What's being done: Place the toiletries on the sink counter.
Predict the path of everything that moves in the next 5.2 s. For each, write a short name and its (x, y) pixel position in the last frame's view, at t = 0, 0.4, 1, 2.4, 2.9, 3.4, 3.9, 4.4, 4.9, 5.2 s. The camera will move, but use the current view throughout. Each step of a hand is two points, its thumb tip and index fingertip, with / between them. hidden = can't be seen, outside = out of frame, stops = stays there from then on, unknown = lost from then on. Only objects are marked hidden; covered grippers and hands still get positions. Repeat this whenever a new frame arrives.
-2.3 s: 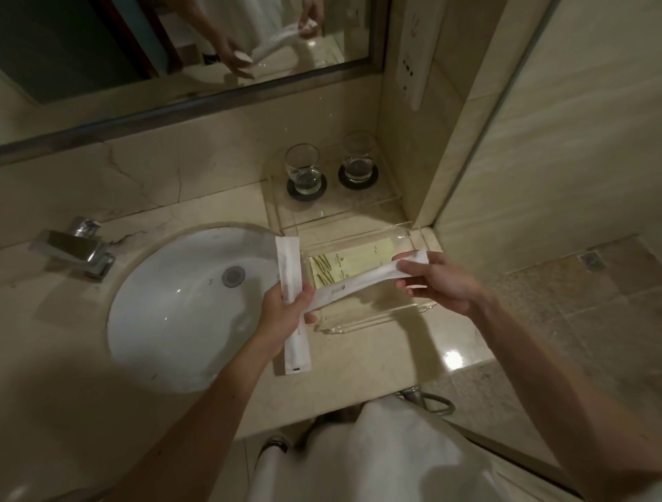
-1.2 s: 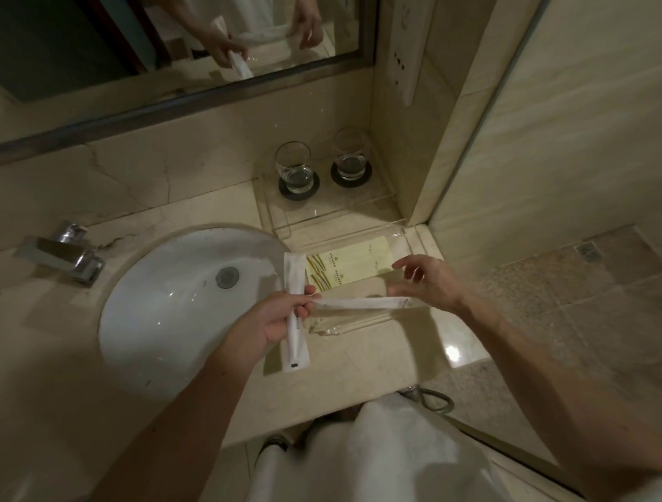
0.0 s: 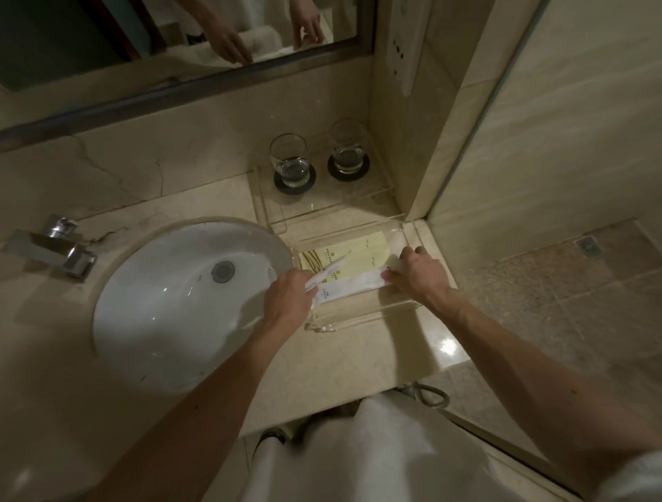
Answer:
long white toiletry packet: (316, 279) (315, 275) (339, 296) (365, 294) (361, 296) (363, 304) (363, 304) hidden hidden hidden
left hand: (314, 284)/(310, 283) (324, 281)/(317, 272) (326, 293)/(348, 339) (333, 299)/(329, 297) (339, 306)/(323, 313) (337, 430)/(339, 419) outside outside outside outside
right hand: (385, 272)/(406, 259) (379, 263)/(398, 248) (373, 254)/(369, 256) (402, 277)/(416, 269) (387, 285)/(400, 298) (347, 480)/(351, 501) outside outside outside outside

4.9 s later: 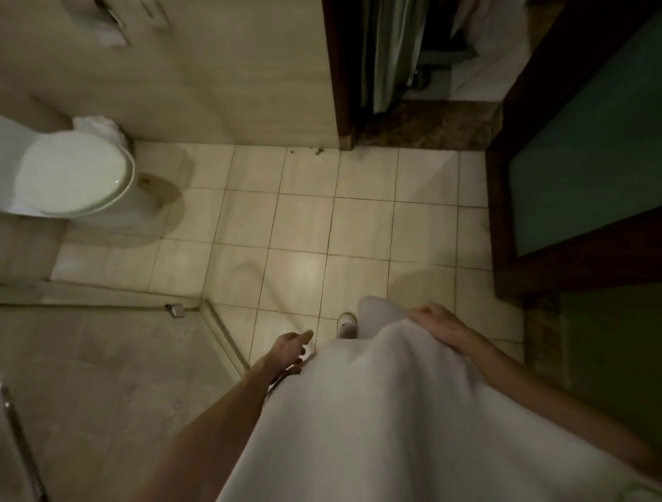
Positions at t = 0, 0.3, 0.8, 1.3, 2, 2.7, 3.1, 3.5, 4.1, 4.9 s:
left hand: (312, 333)/(309, 348) (346, 223)/(344, 239) (339, 181)/(333, 198) (384, 42)/(377, 58) outside outside outside outside outside outside
right hand: (404, 307)/(412, 321) (441, 275)/(437, 281) (427, 126)/(429, 150) (466, 102)/(458, 123) outside outside outside outside outside outside

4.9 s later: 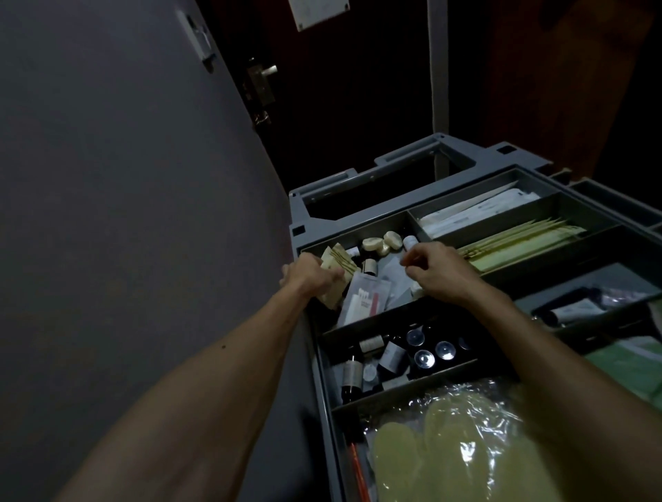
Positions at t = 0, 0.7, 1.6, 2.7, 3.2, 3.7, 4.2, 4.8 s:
yellow striped sachet: (335, 273) (320, 258) (325, 256) (340, 312) hidden outside outside outside
yellow striped sachet: hidden hidden hidden (374, 264) hidden outside outside outside
clear cotton swab packet with red stripe: (363, 301) (395, 288) (396, 253) (481, 386) hidden outside outside outside
clear razor packet: (395, 277) (362, 309) (385, 289) outside hidden hidden outside outside
left hand: (345, 269)/(330, 277) (322, 255)/(313, 264) (327, 251)/(321, 261) (324, 320)/(344, 322) unknown
right hand: (406, 267)/(400, 257) (406, 283)/(415, 286) (401, 239)/(402, 238) (534, 379)/(520, 338) unknown

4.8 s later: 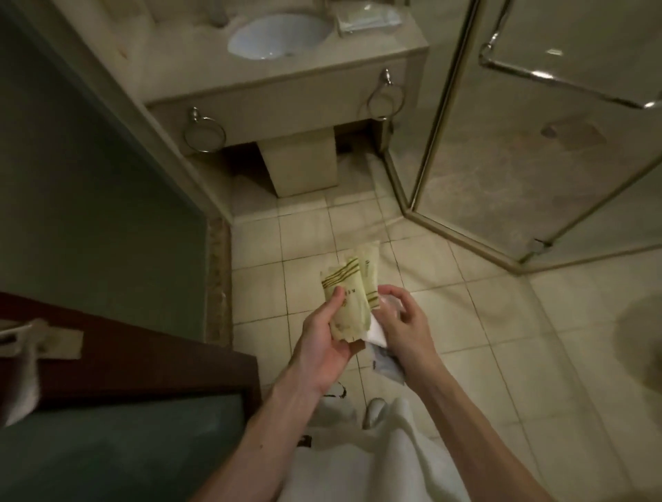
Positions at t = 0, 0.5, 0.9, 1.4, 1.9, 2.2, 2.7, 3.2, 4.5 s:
yellow striped sachet: (346, 301) (274, 128) (306, 44) (342, 0) outside outside outside outside outside
yellow striped sachet: (367, 272) (304, 115) (333, 42) outside outside outside outside outside outside
clear cotton swab packet with red stripe: (379, 327) (327, 156) (339, 71) (356, 15) (350, 2) outside outside (380, 3) outside
clear razor packet: (388, 362) (333, 185) (345, 92) (363, 22) (355, 8) (359, 2) (379, 1) (385, 6) outside
left hand: (347, 292)/(364, 292) (276, 127)/(286, 126) (307, 39)/(314, 52) (344, 1)/(346, 11) outside outside outside (347, 6)/(347, 0) outside/(363, 1)
right hand: (371, 302)/(372, 295) (324, 145)/(314, 144) (341, 49)/(328, 61) outside/(345, 2) outside outside outside outside outside

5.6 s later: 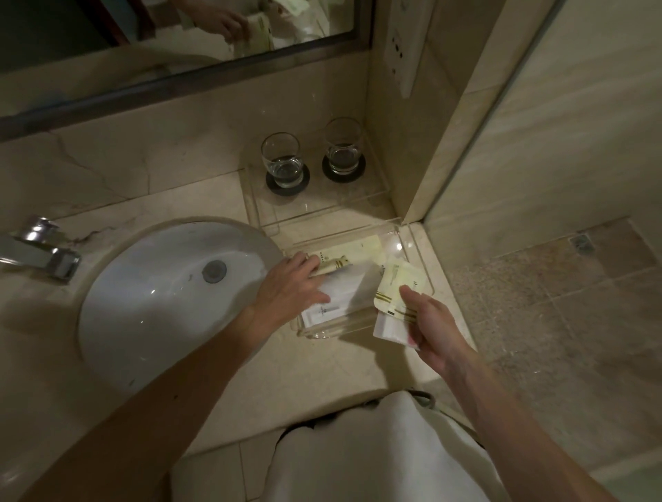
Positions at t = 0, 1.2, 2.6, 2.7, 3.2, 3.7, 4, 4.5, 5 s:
yellow striped sachet: (327, 265) (301, 279) (299, 256) (299, 256) (299, 256) (299, 256) (297, 258) (295, 256) (308, 269)
yellow striped sachet: (400, 290) (394, 293) (345, 264) (344, 262) (354, 259) (355, 262) (351, 260) (345, 256) (343, 258)
clear cotton swab packet with red stripe: (395, 326) (390, 330) (382, 314) (382, 313) (387, 314) (400, 318) (397, 315) (389, 310) (363, 304)
clear razor packet: (349, 282) (335, 265) hidden hidden hidden hidden hidden hidden hidden
left hand: (323, 297)/(316, 288) (310, 291)/(300, 260) (330, 266)/(330, 259) (330, 264)/(334, 258) (336, 252)/(337, 254) (357, 290)/(349, 255) (351, 278)/(333, 263) (349, 276)/(344, 249) (348, 315)/(346, 307)
right hand: (401, 292)/(391, 296) (393, 294)/(384, 298) (379, 291)/(369, 292) (384, 295)/(371, 290) (387, 301)/(374, 291) (400, 303)/(387, 294) (396, 302)/(383, 293) (390, 302)/(404, 261) (371, 292)/(362, 274)

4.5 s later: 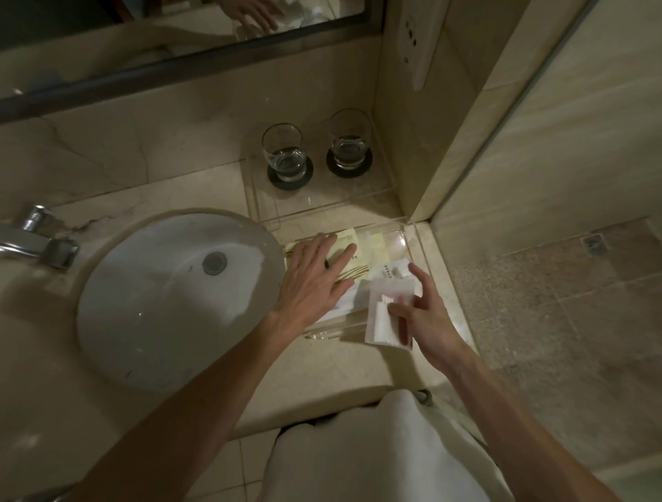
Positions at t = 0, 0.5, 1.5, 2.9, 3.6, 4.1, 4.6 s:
yellow striped sachet: (294, 254) (307, 267) (307, 267) (307, 267) hidden hidden hidden
clear cotton swab packet with red stripe: (389, 315) (362, 309) (334, 303) (319, 376) hidden hidden hidden
left hand: (349, 277)/(346, 248) (346, 318)/(344, 310) (316, 318)/(312, 292) outside outside outside outside
right hand: (391, 306)/(408, 264) (371, 296)/(362, 277) (354, 288)/(351, 285) outside outside outside outside

